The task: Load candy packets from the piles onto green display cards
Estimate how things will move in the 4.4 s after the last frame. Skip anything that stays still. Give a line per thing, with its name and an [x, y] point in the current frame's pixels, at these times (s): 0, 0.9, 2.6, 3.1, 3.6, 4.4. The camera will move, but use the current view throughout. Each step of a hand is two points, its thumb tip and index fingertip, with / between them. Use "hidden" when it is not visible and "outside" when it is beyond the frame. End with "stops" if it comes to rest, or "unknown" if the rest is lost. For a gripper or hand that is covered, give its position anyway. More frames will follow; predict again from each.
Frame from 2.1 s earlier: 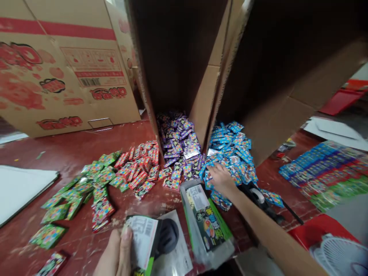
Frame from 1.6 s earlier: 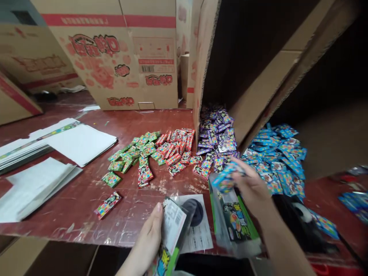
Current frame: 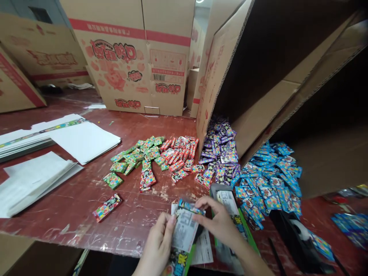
green display card in clear sleeve: [181, 247] [165, 246] [156, 240] [144, 240] [157, 252] [156, 243]
red candy packet: [202, 180] [193, 180] hidden hidden hidden [169, 192]
purple candy packet: hidden hidden [202, 182] [192, 189] [192, 189] [202, 184]
left hand: [177, 220]/[177, 233] [160, 211]/[164, 218] [147, 205]/[154, 207] [146, 202]/[149, 213] [168, 226]/[168, 228] [152, 212]/[152, 223]
right hand: [191, 220]/[192, 214] [188, 181]/[187, 175] [200, 186]/[203, 184] [186, 194]/[184, 189] [168, 245]/[165, 240] [198, 188]/[201, 185]

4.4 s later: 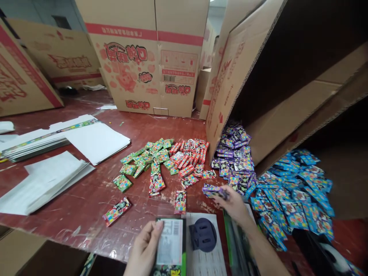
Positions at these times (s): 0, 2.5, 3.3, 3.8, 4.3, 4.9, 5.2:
green display card in clear sleeve: [169, 259] [152, 250] outside outside outside outside outside
green candy packet: hidden [157, 155] [171, 232] hidden hidden hidden hidden
left hand: [164, 223]/[163, 234] [145, 232]/[149, 231] [165, 249]/[159, 226] [168, 248]/[168, 236] [173, 246]/[172, 242] [179, 233]/[177, 236] [182, 230]/[180, 233]
right hand: [211, 196]/[214, 193] [157, 160]/[152, 157] [176, 240]/[172, 228] [180, 247]/[182, 232] [177, 244]/[176, 243] [193, 214]/[191, 212] [193, 212]/[193, 214]

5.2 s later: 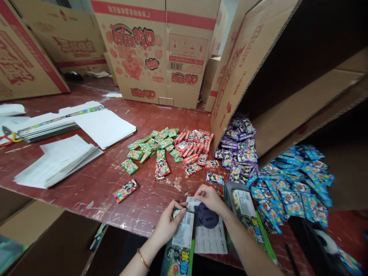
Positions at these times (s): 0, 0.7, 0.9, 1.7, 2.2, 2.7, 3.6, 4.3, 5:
green display card in clear sleeve: [180, 247] [180, 248] [178, 251] [180, 259] [191, 197] [187, 248] [181, 260] [186, 261] [189, 259]
left hand: [186, 210]/[184, 212] [186, 209]/[184, 211] [186, 215]/[181, 212] [187, 220]/[180, 211] [114, 229]/[162, 202] [188, 243]/[174, 207] [177, 224]/[169, 219] [184, 215]/[184, 219] [194, 224]/[188, 218]
right hand: [196, 196]/[195, 198] [193, 195]/[193, 179] [194, 196]/[197, 179] [186, 218]/[184, 197] [215, 186]/[219, 175] [199, 216]/[207, 186] [193, 221]/[202, 202] [196, 216]/[200, 196] [196, 211]/[197, 212]

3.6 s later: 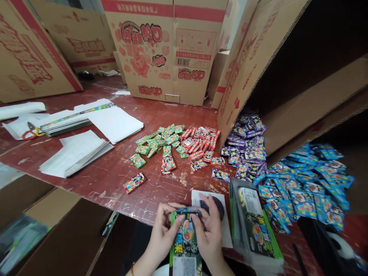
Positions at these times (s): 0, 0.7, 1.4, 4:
left hand: [182, 214]/[175, 209] [189, 206]/[189, 210] [199, 216]/[193, 210] unknown
right hand: [198, 212]/[207, 195] [201, 208]/[205, 190] [201, 203]/[202, 205] [258, 199]/[256, 193]

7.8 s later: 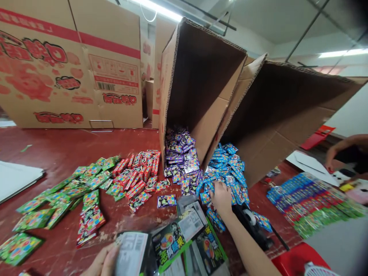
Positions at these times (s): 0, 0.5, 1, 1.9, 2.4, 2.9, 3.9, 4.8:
purple candy packet: [167, 201] [167, 201] [167, 201] [167, 201] [167, 201] [167, 201] [152, 244] [156, 263]
blue candy packet: [208, 193] [190, 211] [134, 236] [159, 273] outside hidden hidden hidden
right hand: [211, 187]/[213, 184] [194, 207]/[198, 199] [145, 238]/[154, 241] [166, 267]/[159, 247] outside outside [149, 241]/[151, 234] [143, 266]/[141, 266]

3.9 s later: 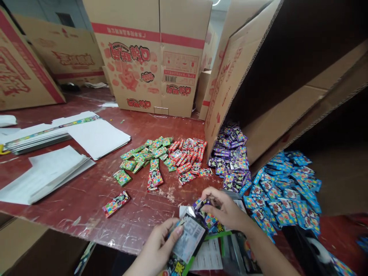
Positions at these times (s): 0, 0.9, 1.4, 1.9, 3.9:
green display card in clear sleeve: [182, 251] [188, 258] [177, 237] hidden hidden
purple candy packet: [202, 209] [206, 224] hidden hidden hidden
red candy packet: [205, 172] [205, 172] [203, 171] [208, 184] hidden
green candy packet: [122, 177] [122, 177] [122, 177] [122, 177] [149, 188]
left hand: [182, 227]/[188, 229] [189, 233]/[195, 232] [173, 220]/[178, 218] unknown
right hand: [203, 205]/[203, 200] [197, 220]/[196, 219] [203, 179]/[199, 178] [217, 179]/[214, 181] [147, 184]/[148, 179]

